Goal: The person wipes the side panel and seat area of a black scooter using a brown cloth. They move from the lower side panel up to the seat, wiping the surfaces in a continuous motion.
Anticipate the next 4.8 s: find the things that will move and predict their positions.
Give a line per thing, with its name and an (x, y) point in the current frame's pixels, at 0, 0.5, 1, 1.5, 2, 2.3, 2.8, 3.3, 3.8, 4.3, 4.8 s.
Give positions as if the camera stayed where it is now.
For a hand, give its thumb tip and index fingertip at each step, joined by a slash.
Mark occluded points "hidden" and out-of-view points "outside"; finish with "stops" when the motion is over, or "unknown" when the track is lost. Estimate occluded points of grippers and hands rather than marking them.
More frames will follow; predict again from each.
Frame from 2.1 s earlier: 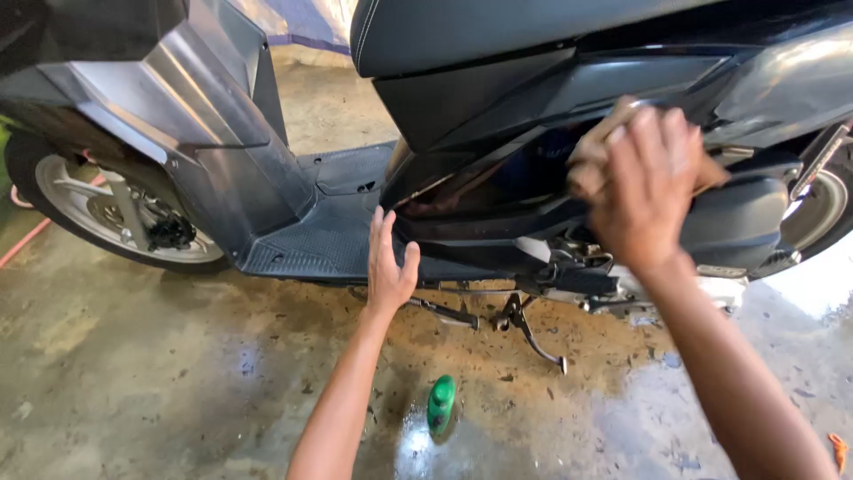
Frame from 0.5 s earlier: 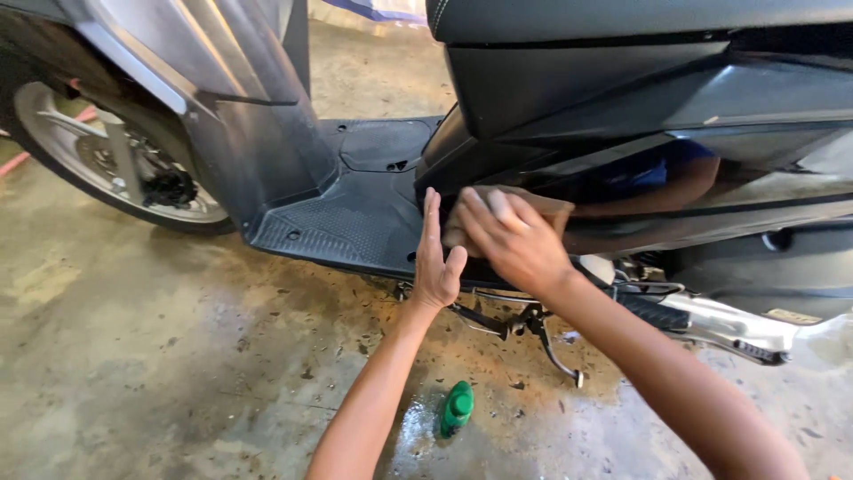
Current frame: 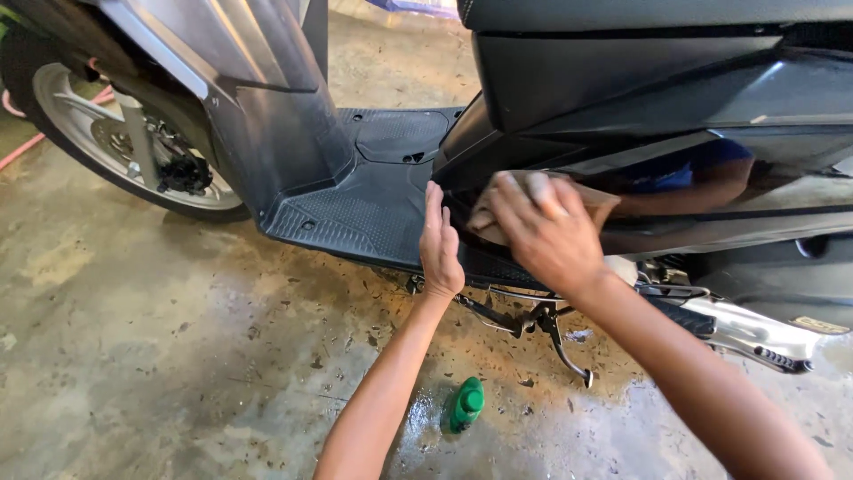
brown cloth: (542, 211) (539, 211) (546, 222) (608, 192) (532, 212) (629, 181) (607, 196) (593, 200) (589, 206) (653, 178) (697, 162)
left hand: (448, 224)/(434, 186) (493, 233)/(483, 189) (556, 236)/(538, 201) (644, 200)/(624, 145) (548, 215)/(547, 177) (665, 186)/(673, 140) (636, 202)/(656, 164) (613, 220)/(638, 182) (611, 225)/(637, 196) (678, 201)/(712, 169) (739, 195)/(771, 154)
right hand: (519, 220)/(490, 190) (513, 219)/(486, 191) (556, 272)/(562, 216) (780, 196)/(775, 180) (702, 265)/(704, 249) (702, 263)/(701, 248) (702, 266)/(700, 250) (704, 262)/(735, 213) (716, 265)/(737, 227) (712, 261)/(723, 227) (713, 261)/(722, 229)

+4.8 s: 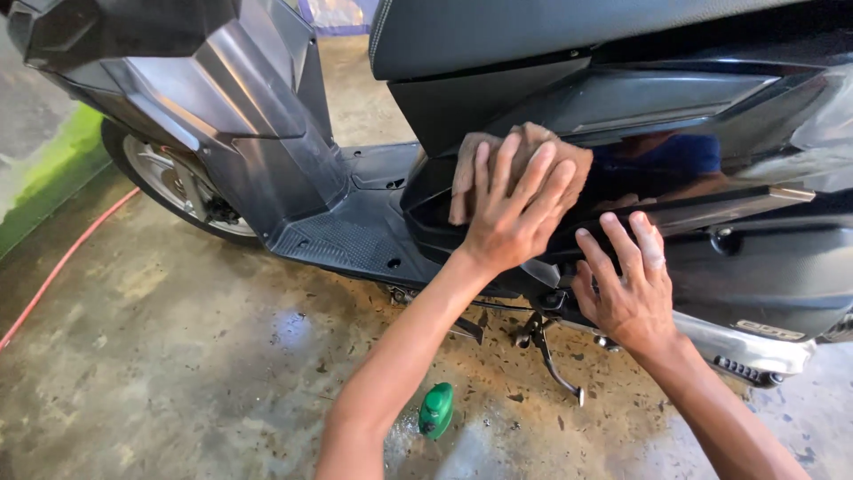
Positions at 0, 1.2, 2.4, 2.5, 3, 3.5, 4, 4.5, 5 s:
brown cloth: (520, 173) (465, 221) (459, 226) (462, 223) (473, 227) (495, 212) (415, 238) (509, 199) (440, 230)
left hand: (564, 199)/(574, 162) (497, 239)/(501, 210) (484, 247)/(501, 227) (489, 241)/(507, 219) (501, 222)/(509, 201) (534, 210)/(511, 178) (408, 223)/(394, 214) (551, 214)/(554, 180) (457, 223)/(433, 188)
right hand: (582, 258)/(574, 229) (582, 262)/(572, 233) (580, 264)/(575, 234) (580, 264)/(577, 232) (659, 249)/(709, 214) (678, 253)/(741, 215) (686, 258)/(746, 221) (659, 256)/(706, 223) (660, 256)/(703, 224)

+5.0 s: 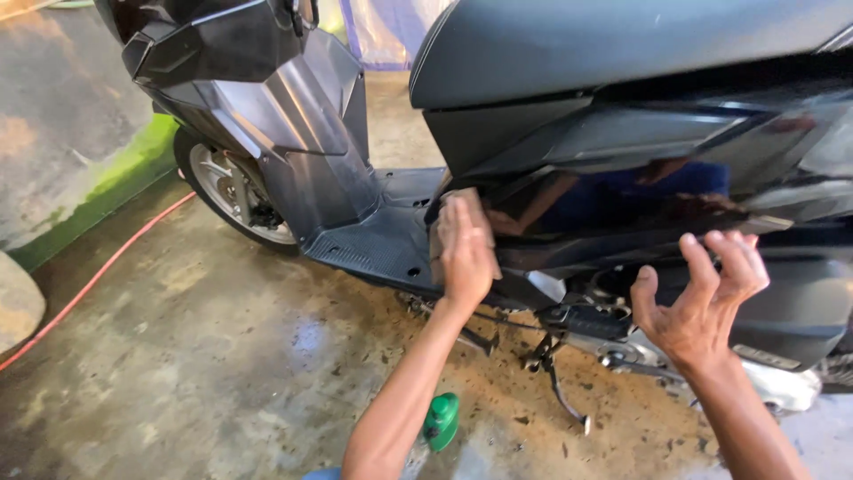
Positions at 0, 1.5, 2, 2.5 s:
brown cloth: (462, 236) (563, 190) (510, 239) (563, 232)
left hand: (478, 231)/(459, 199) (605, 213)/(627, 182) (549, 248)/(540, 214) (569, 253)/(572, 206)
right hand: (653, 267)/(685, 237) (673, 262)/(708, 230) (654, 266)/(678, 239) (605, 288)/(592, 262)

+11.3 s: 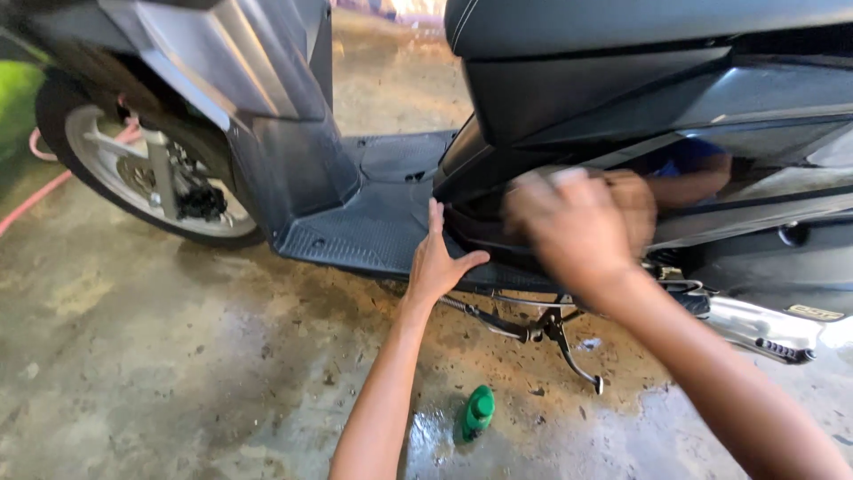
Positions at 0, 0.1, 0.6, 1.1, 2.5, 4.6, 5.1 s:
brown cloth: (580, 213) (609, 215) (570, 215) (505, 247) (541, 234) (621, 227) (774, 171)
left hand: (490, 255)/(432, 202) (491, 255)/(434, 201) (491, 259)/(435, 202) (474, 265)/(432, 205) (487, 260)/(425, 205) (558, 277)/(515, 224) (571, 296)/(559, 240)
right hand: (536, 218)/(523, 206) (563, 216)/(538, 185) (527, 227)/(520, 206) (474, 246)/(458, 228) (526, 232)/(497, 211) (595, 233)/(571, 214) (793, 173)/(759, 154)

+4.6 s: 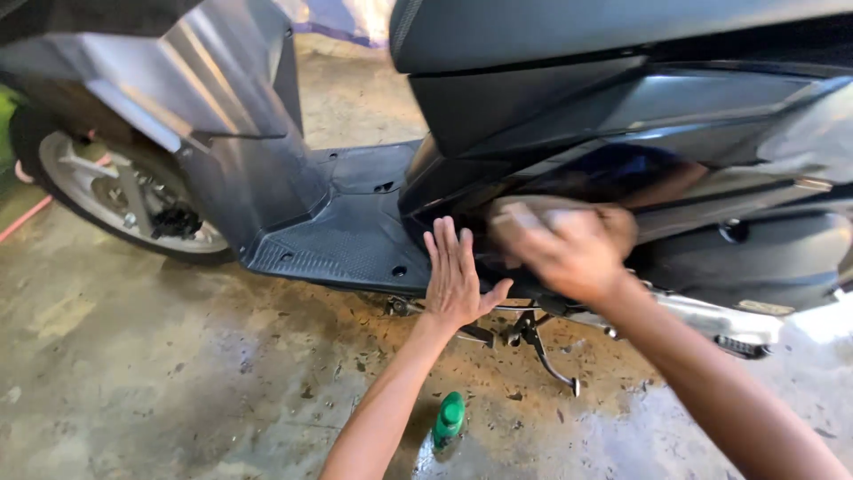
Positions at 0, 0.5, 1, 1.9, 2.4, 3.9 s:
brown cloth: (560, 231) (697, 172) (785, 161) (822, 160) outside outside
left hand: (513, 279)/(469, 230) (531, 297)/(513, 244) (565, 302)/(556, 242) (601, 276)/(618, 240) (623, 242)/(617, 190) (751, 153)/(685, 25)
right hand: (537, 237)/(513, 220) (714, 174)/(682, 156) (768, 147)/(771, 124) (762, 162)/(749, 142) (803, 161)/(841, 120) outside

